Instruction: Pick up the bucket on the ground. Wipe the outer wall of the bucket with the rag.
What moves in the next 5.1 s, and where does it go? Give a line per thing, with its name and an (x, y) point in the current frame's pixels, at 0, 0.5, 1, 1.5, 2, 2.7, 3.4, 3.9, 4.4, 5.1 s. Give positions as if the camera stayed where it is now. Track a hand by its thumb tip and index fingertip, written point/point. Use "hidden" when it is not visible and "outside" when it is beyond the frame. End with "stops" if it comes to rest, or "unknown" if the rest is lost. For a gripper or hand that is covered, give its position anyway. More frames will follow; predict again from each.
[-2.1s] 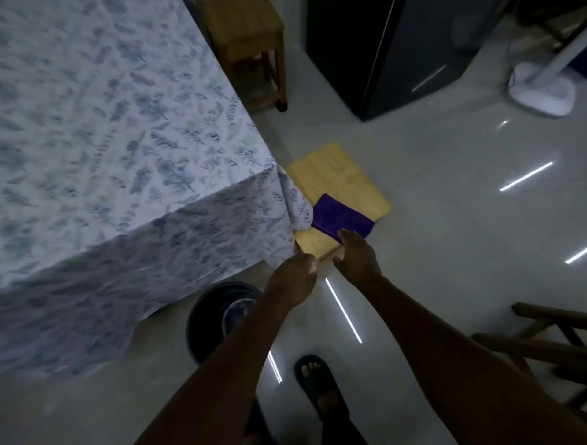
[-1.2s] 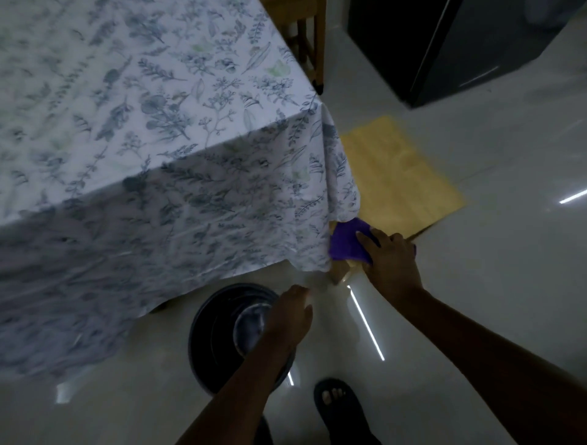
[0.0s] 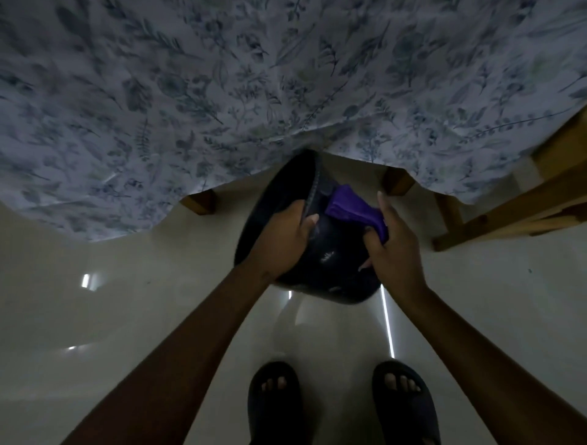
purple rag: (356, 211) (336, 263) (355, 262) (355, 254) (350, 264) (333, 278) (351, 266) (350, 270) (344, 284) (354, 275)
black plastic bucket: (310, 234) (328, 293) (326, 294) (330, 286) (328, 287) (335, 283) (341, 275) (339, 273) (339, 273) (334, 294)
left hand: (313, 216)/(311, 216) (296, 249)/(300, 255) (296, 245)/(295, 253) (301, 235)/(299, 244) (301, 236)/(300, 245) (306, 221)/(307, 233) (300, 231)/(299, 250) (298, 230)/(299, 249) (294, 232)/(294, 252) (305, 227)/(301, 245)
right hand: (371, 229)/(383, 193) (321, 297)/(331, 261) (344, 267)/(343, 243) (345, 237)/(349, 221) (337, 239)/(340, 220) (310, 294)/(316, 257) (336, 263)/(334, 236) (327, 279)/(332, 246) (322, 309)/(328, 271) (328, 290)/(333, 254)

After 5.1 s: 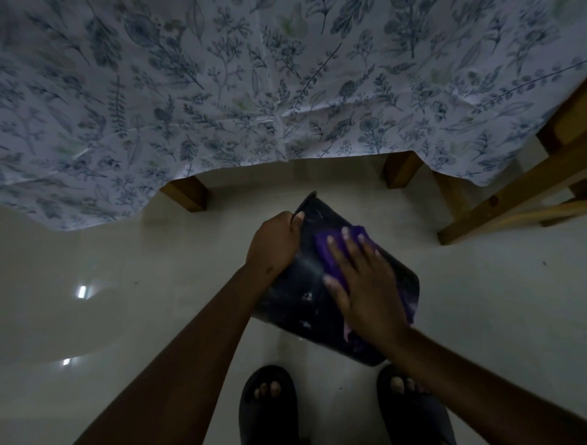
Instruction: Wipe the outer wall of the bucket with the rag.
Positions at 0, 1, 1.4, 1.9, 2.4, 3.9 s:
purple rag: (353, 257) (357, 252) (351, 253) (357, 260) (342, 247) (370, 236)
black plastic bucket: (332, 283) (335, 282) (333, 283) (331, 287) (332, 280) (335, 267)
left hand: (299, 209)/(296, 231) (300, 220)/(299, 230) (298, 217)/(297, 232) (293, 221)/(293, 235) (301, 207)/(298, 221) (294, 212)/(297, 216)
right hand: (325, 277)/(331, 239) (335, 259)/(341, 227) (347, 219)/(354, 209) (339, 217)/(342, 215) (329, 249)/(336, 218) (333, 252)/(339, 221)

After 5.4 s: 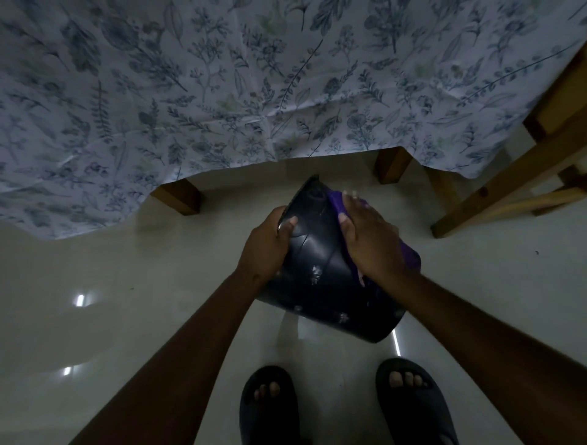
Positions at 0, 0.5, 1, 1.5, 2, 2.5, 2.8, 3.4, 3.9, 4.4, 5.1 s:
purple rag: (365, 231) (359, 230) (352, 234) (341, 235) (322, 276) (331, 261) (356, 229) (359, 227) (352, 228) (356, 247) (355, 224)
left hand: (292, 217)/(295, 210) (297, 204)/(299, 205) (296, 205)/(298, 209) (300, 203)/(303, 207) (296, 209)/(300, 212) (304, 201)/(304, 205) (293, 213)/(295, 218) (302, 193)/(299, 201) (294, 204)/(296, 211) (286, 239)/(288, 238) (287, 214)/(290, 227)
right hand: (346, 216)/(352, 192) (341, 220)/(341, 197) (337, 224)/(334, 202) (331, 235)/(345, 204) (305, 306)/(293, 269) (315, 278)/(310, 242) (343, 217)/(347, 196) (341, 220)/(348, 199) (340, 219)/(343, 202) (342, 208)/(338, 207) (333, 227)/(336, 202)

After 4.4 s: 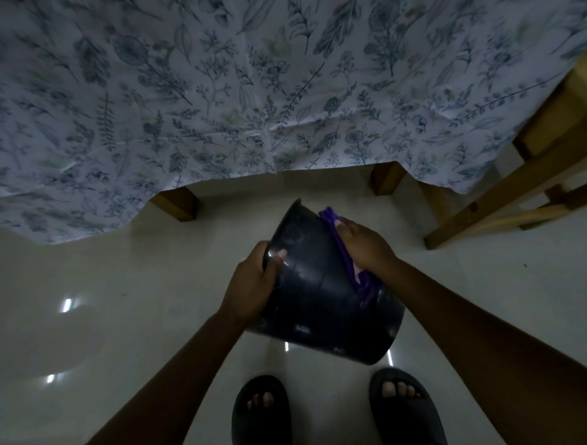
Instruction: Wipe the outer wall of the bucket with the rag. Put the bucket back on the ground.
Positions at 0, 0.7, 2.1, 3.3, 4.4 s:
purple rag: (351, 257) (351, 234) (331, 239) (364, 260) outside
black plastic bucket: (325, 286) (330, 267) (327, 270) (299, 267) (322, 263)
left hand: (284, 248)/(286, 247) (285, 223)/(288, 236) (278, 222)/(281, 244) (326, 264)/(303, 262) (432, 252)/(422, 251)
right hand: (339, 218)/(335, 217) (329, 236)/(333, 212) (315, 239)/(318, 214) (363, 230)/(359, 219) outside

